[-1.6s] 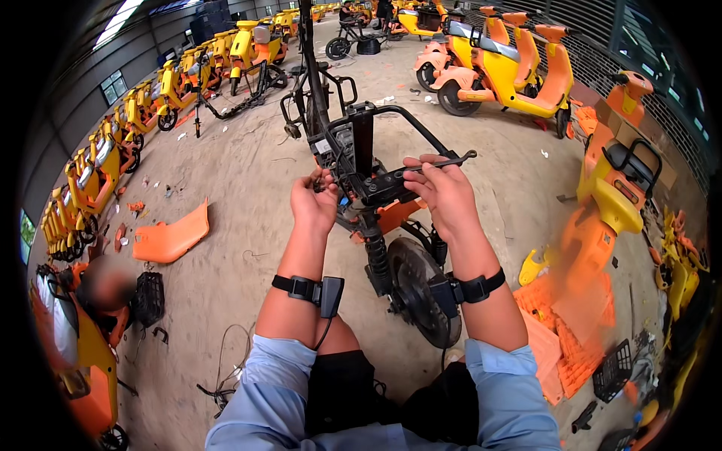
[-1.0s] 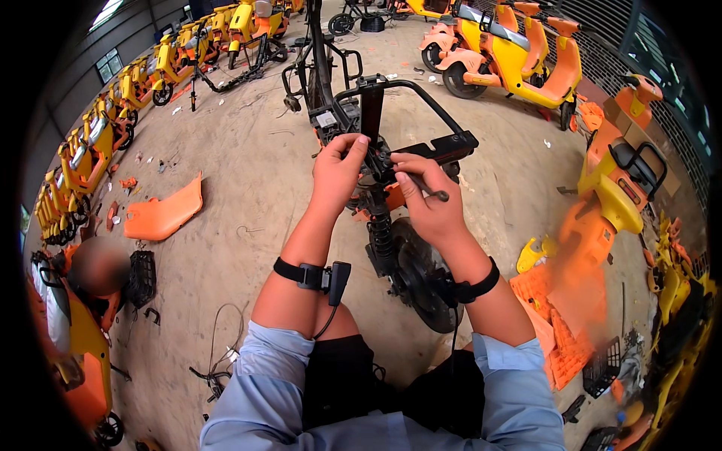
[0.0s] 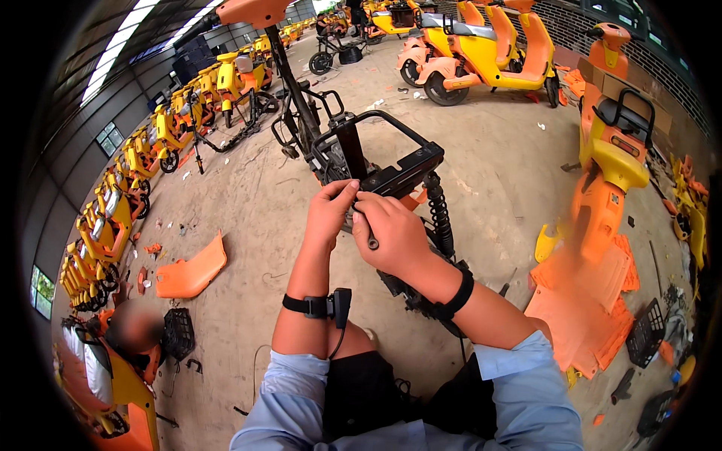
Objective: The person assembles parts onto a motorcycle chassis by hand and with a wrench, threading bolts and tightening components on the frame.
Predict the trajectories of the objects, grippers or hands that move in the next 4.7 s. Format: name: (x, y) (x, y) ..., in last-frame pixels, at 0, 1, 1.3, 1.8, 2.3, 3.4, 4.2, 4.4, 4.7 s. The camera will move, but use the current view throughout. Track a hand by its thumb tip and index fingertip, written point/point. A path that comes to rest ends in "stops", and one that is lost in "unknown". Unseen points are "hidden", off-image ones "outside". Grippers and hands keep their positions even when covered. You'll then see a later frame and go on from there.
dark metal ring wrench: (368, 225) (365, 240) (378, 221) (395, 197) (391, 177) hidden (358, 225) (385, 207) (398, 180)
left hand: (354, 183)/(357, 184) (349, 182)/(355, 200) (347, 183)/(355, 202) (345, 181)/(349, 201) (347, 184)/(351, 202) (361, 194)/(370, 196) (358, 201)/(359, 188) (360, 196)/(362, 192) (358, 181)/(365, 193)
right hand: (357, 218)/(362, 207) (342, 238)/(361, 239) (340, 242)/(359, 249) (400, 180)/(405, 208) (406, 143)/(412, 166) (331, 192)/(339, 168) (356, 222)/(353, 207) (374, 208)/(372, 190) (386, 179)/(388, 170)

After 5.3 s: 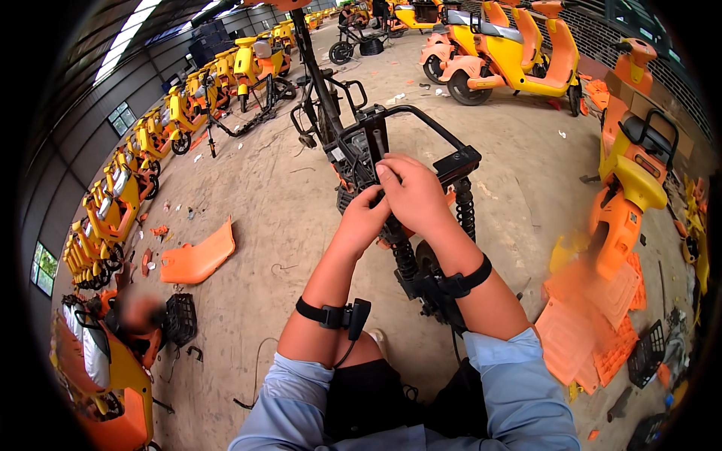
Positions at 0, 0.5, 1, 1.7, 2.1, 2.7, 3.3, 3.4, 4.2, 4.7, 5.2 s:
dark metal ring wrench: (380, 156) (356, 229) (423, 216) (417, 166) (416, 189) (414, 229) (422, 160) (410, 157) (396, 234) (435, 178) (375, 160)
left hand: (395, 189)/(396, 196) (399, 191)/(397, 184) (389, 194)/(388, 189) (392, 187)/(395, 196) (398, 204)/(396, 190) (395, 202)/(390, 192) (393, 186)/(394, 193) (394, 187)/(394, 195) (400, 205)/(393, 190) (387, 182)/(391, 192) (389, 191)/(391, 192)
right hand: (380, 172)/(383, 165) (368, 235)/(362, 211) (409, 221)/(401, 206) (412, 161)/(423, 152) (359, 203)/(376, 157) (396, 229)/(392, 217) (411, 171)/(431, 157) (407, 170)/(424, 153) (388, 229)/(388, 213) (423, 177)/(425, 166) (381, 172)/(380, 164)

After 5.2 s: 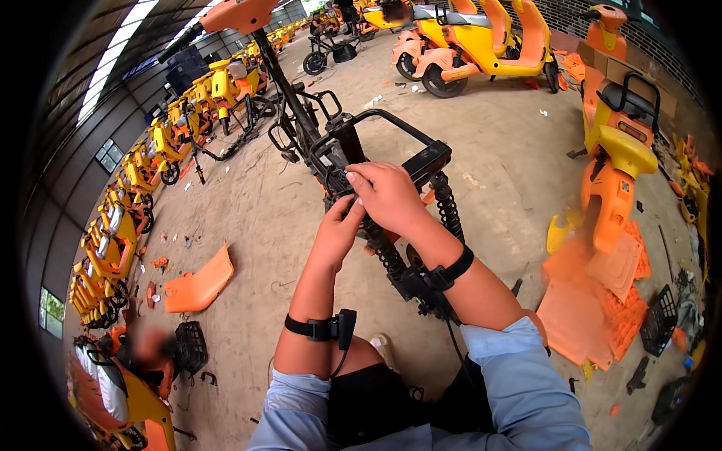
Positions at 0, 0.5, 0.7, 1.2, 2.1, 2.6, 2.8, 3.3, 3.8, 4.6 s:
dark metal ring wrench: (343, 169) (363, 242) (400, 214) (393, 163) (367, 239) (406, 195) (401, 186) (395, 177) (383, 164) (367, 162)
left hand: (363, 197)/(367, 198) (369, 210)/(366, 192) (371, 207)/(367, 196) (362, 191)/(369, 199) (369, 211)/(365, 193) (357, 194)/(364, 200) (359, 191)/(366, 199) stops
right hand: (350, 180)/(350, 173) (357, 238)/(354, 228) (384, 221)/(376, 207) (391, 164)/(417, 147) (349, 235)/(354, 223) (383, 197)/(375, 192) (389, 185)/(383, 190) (385, 180)/(406, 183) (376, 181)/(390, 159) unknown

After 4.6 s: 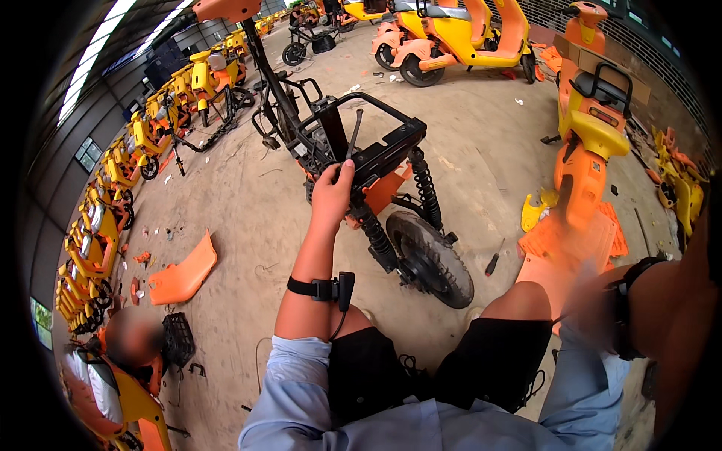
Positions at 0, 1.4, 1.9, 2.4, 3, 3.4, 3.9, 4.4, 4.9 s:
dark metal ring wrench: (354, 135) (351, 138) (357, 134) (351, 127) (312, 190) (372, 191) (396, 156) (347, 134) (324, 199)
left hand: (350, 159)/(352, 169) (355, 162)/(354, 173) (356, 164)/(357, 168) (353, 171)/(352, 172) (347, 176)/(331, 166) (357, 186)/(343, 165) (355, 176)/(349, 161) (361, 179)/(355, 165) (368, 198)/(361, 178)

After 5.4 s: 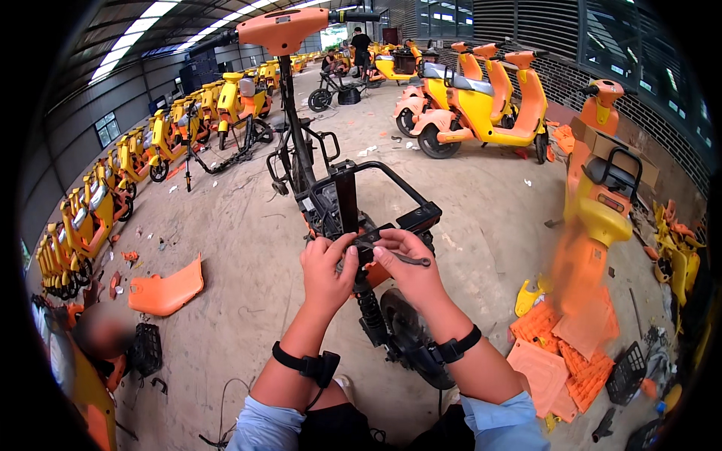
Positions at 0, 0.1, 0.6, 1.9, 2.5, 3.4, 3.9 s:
dark metal ring wrench: (397, 256) (399, 242) (372, 210) (411, 240) (453, 219) (438, 234) (423, 251)
left hand: (352, 249)/(351, 237) (358, 249)/(355, 237) (363, 257)/(362, 243) (360, 253)/(350, 232) (361, 248)/(357, 244) (376, 245)/(366, 234) (374, 249)/(362, 241)
right hand: (375, 249)/(381, 232) (384, 240)/(396, 226) (366, 223)/(371, 216) (397, 228)/(389, 230) (451, 205)/(441, 206) (430, 223)/(423, 229) (416, 242)/(412, 246)

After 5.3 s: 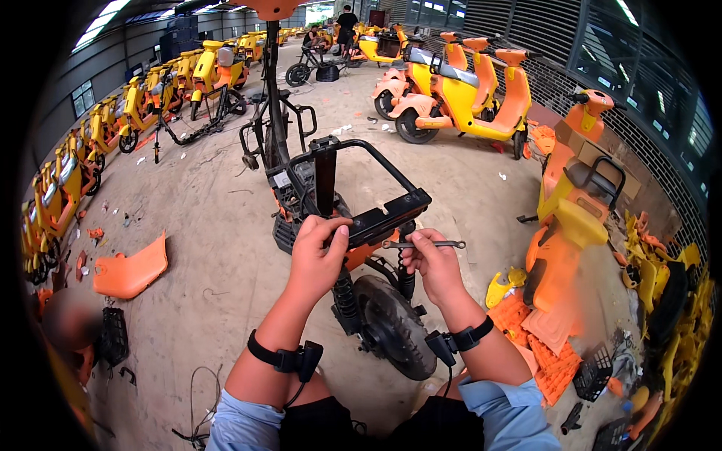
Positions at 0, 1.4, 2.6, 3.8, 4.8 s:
dark metal ring wrench: (424, 245) (414, 247) (415, 249) (379, 258) (364, 257)
left hand: (348, 231)/(347, 222) (354, 232)/(341, 226) (350, 233)/(346, 223) (281, 215)/(287, 218) (317, 232)/(320, 213)
right hand: (417, 233)/(410, 238) (407, 235)/(396, 241) (403, 238)/(395, 244) (363, 247)/(360, 233) (346, 242)/(346, 237)

